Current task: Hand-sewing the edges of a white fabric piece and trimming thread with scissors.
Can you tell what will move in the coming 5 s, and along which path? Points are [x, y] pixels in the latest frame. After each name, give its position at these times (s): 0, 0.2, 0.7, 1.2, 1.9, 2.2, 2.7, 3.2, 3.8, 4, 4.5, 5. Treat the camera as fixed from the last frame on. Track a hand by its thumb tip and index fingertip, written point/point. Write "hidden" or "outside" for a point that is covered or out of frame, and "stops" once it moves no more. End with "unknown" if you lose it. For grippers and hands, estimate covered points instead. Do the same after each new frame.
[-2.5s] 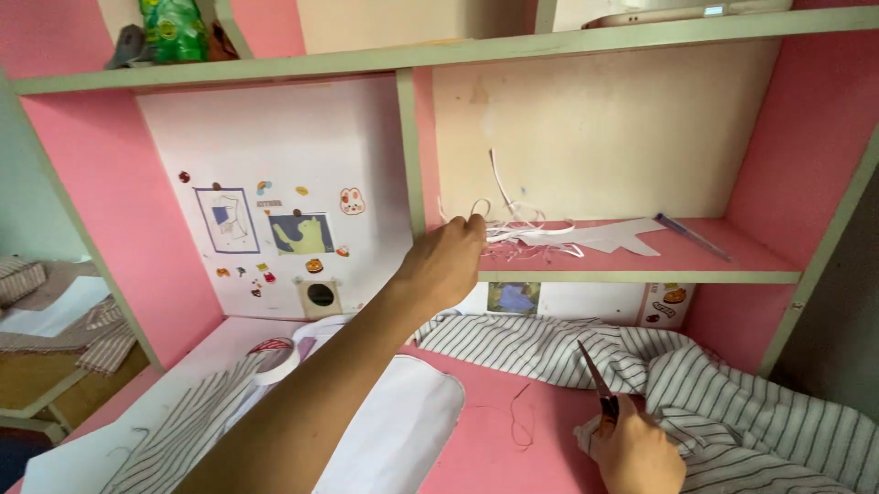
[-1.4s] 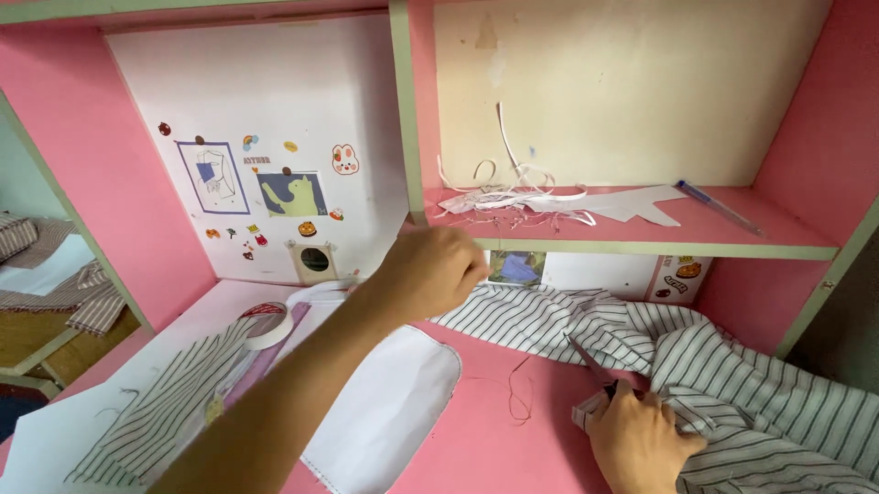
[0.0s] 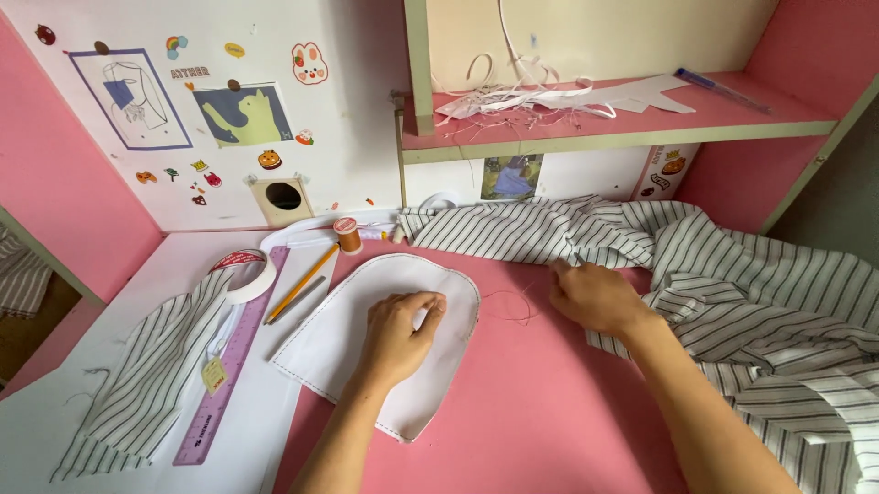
white fabric piece with striped back: [374, 343] [374, 343] [374, 343] [374, 343] [374, 343] [374, 343] [374, 343] [374, 343] [388, 345] [388, 343] [500, 352] [511, 383]
needle with brown thread: [529, 290] [575, 254] [535, 292] [521, 333] [521, 333] [513, 332] [531, 277] [553, 261] [608, 240] [633, 231] [661, 221] [485, 353]
left hand: [441, 308]/[444, 303] [441, 302]/[451, 298] [540, 294]/[532, 269] [482, 280]/[492, 273] [465, 275]/[475, 271] [467, 280]/[477, 277] [528, 298]/[523, 265] [526, 294]/[531, 333] [457, 282]/[474, 255] [448, 321]/[483, 310] [438, 291]/[449, 272] [454, 300]/[467, 288]
right hand: [551, 288]/[564, 286] [582, 269]/[577, 255] [537, 291]/[535, 287] [544, 290]/[537, 286] [532, 322]/[533, 318] [522, 332]/[529, 327] [532, 292]/[526, 293] [553, 263]/[552, 262] [611, 234]/[616, 236] [640, 229]/[638, 229] [666, 223]/[667, 221] [493, 357]/[496, 360]

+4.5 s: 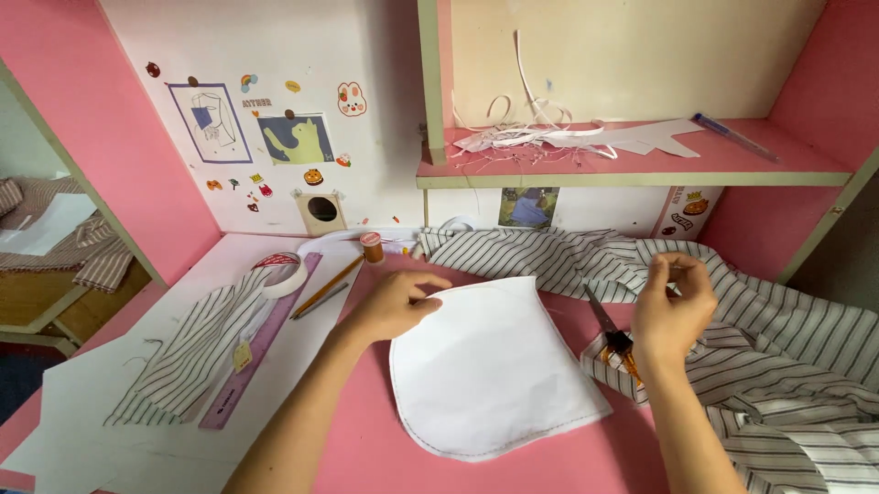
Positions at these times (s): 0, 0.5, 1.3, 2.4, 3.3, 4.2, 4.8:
white fabric piece with striped back: [488, 368] [497, 401] [511, 396] [502, 392] [489, 371] [470, 408] [442, 419]
needle with brown thread: [654, 259] [472, 366] [531, 300] [492, 316] [487, 303] [606, 262] [665, 274]
left hand: [438, 305]/[450, 289] [455, 316]/[468, 306] [472, 323]/[471, 312] [465, 326]/[485, 319] [470, 311]/[485, 309] [449, 323]/[452, 313] [430, 325]/[434, 313]
right hand: [660, 261]/[661, 260] [480, 372]/[483, 375] [536, 308]/[529, 310] [502, 322]/[496, 329] [494, 309]/[488, 320] [620, 258]/[612, 263] [679, 274]/[666, 276]

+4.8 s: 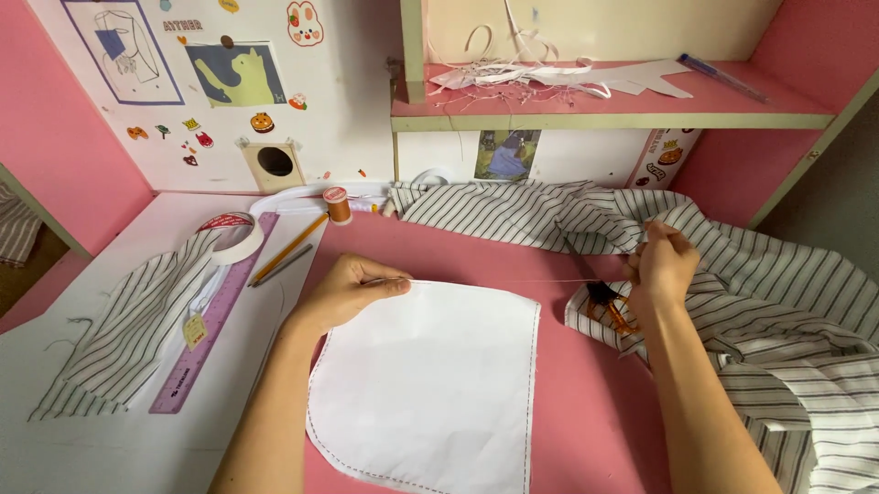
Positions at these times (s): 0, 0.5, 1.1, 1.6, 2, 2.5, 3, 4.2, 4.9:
white fabric piece with striped back: [429, 384] [443, 356] [441, 327] [428, 344] [432, 339] [466, 358] [479, 359] [498, 361] [467, 364]
needle with brown thread: [647, 224] [484, 253] [474, 275] [480, 281] [530, 244] [565, 219] [477, 274] [470, 283] [579, 233]
left hand: [410, 287]/[414, 274] [458, 268]/[447, 253] [459, 319]/[480, 267] [472, 313]/[491, 255] [433, 299]/[476, 268] [450, 278]/[445, 274] [457, 283]/[458, 279] [454, 292]/[463, 286] [429, 280]/[439, 270]
right hand: [661, 224]/[647, 226] [482, 267]/[476, 270] [475, 285]/[478, 281] [492, 287]/[507, 289] [533, 247]/[545, 263] [569, 219]/[571, 225] [486, 284]/[482, 281] [478, 286]/[476, 292] [578, 235]/[577, 239]

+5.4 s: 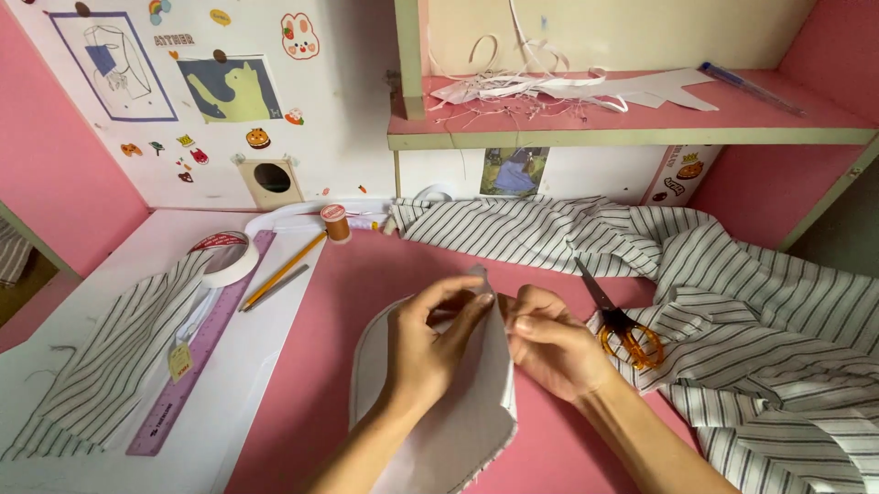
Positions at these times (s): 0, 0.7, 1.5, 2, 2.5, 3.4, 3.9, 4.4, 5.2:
white fabric piece with striped back: [450, 391] [453, 332] [456, 333] [457, 333] [459, 334] [445, 368] [468, 425] [483, 408] [472, 392]
needle with brown thread: [507, 321] [497, 291] [497, 290] [494, 287] [492, 289] [489, 304] [480, 305] [538, 262] [481, 296]
left hand: [485, 299]/[485, 285] [458, 316]/[478, 271] [447, 316]/[474, 271] [445, 315]/[471, 270] [451, 317]/[475, 267] [492, 313]/[489, 287] [466, 320]/[468, 317] [447, 316]/[450, 315] [430, 306]/[432, 308]
right hand: [514, 329]/[522, 331] [503, 298]/[507, 300] [504, 300]/[506, 303] [500, 302]/[502, 301] [499, 302]/[498, 301] [489, 309]/[490, 318] [488, 305]/[478, 305] [529, 259]/[519, 270] [483, 296]/[481, 298]

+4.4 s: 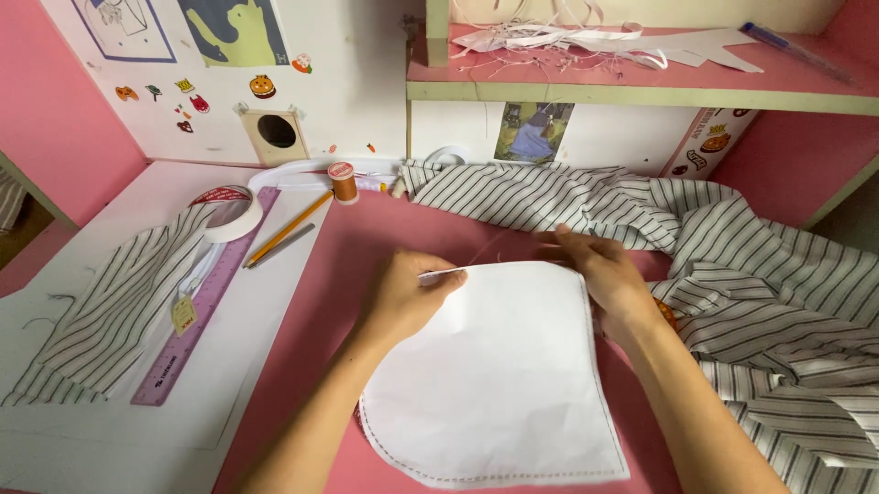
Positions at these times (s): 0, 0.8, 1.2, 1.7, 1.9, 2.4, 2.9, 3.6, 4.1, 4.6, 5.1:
white fabric piece with striped back: [492, 373] [479, 357] [463, 323] [460, 309] [484, 349] [494, 388] [492, 385] [492, 381] [489, 352] [500, 356] [486, 376]
needle with brown thread: [556, 229] [497, 260] [611, 207] [603, 206] [559, 231] [494, 273] [484, 288] [482, 282] [478, 254] [501, 257] [607, 231]
left hand: [459, 280]/[462, 280] [440, 270]/[442, 273] [410, 254]/[413, 254] [398, 244]/[402, 240] [435, 267]/[442, 260] [467, 291]/[468, 284] [465, 288]/[464, 277] [464, 284]/[470, 281] [465, 264]/[472, 270] [485, 267]/[499, 275] [470, 283]/[472, 275]
right hand: [548, 225]/[535, 237] [499, 260]/[496, 262] [616, 211]/[611, 210] [615, 214]/[603, 208] [571, 235]/[557, 225] [496, 273]/[491, 272] [490, 300]/[493, 304] [491, 291]/[489, 297] [490, 271]/[480, 277] [510, 255]/[513, 247] [624, 226]/[613, 229]

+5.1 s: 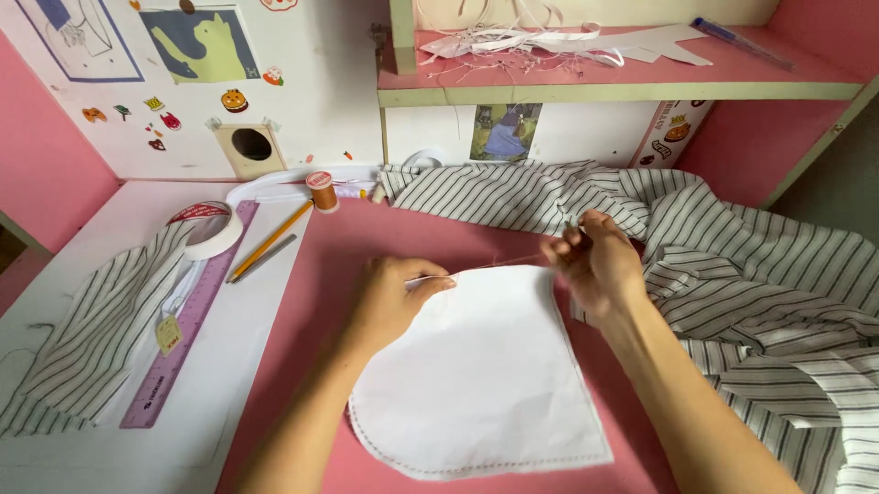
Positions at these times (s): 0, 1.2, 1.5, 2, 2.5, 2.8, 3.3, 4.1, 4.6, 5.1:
white fabric piece with striped back: [474, 373] [465, 379] [480, 374] [481, 373] [484, 372] [483, 374] [449, 363] [431, 327] [447, 315] [447, 315]
needle with brown thread: [580, 225] [527, 236] [475, 281] [467, 293] [467, 291] [471, 279] [556, 219] hidden hidden hidden
left hand: [452, 284]/[453, 277] [433, 286]/[434, 285] [450, 282]/[453, 282] [455, 280]/[455, 274] [454, 280]/[457, 275] [459, 289]/[472, 283] [415, 273]/[423, 266] [471, 265]/[487, 242] [447, 291]/[484, 239] [450, 293]/[486, 238]
right hand: [595, 219]/[585, 222] [531, 237]/[531, 231] [484, 290]/[484, 291] [482, 293]/[487, 296] [486, 292]/[488, 295] [483, 287]/[485, 291] [565, 224]/[557, 223] [486, 274]/[490, 281] [494, 285]/[506, 290] [496, 285]/[505, 290]

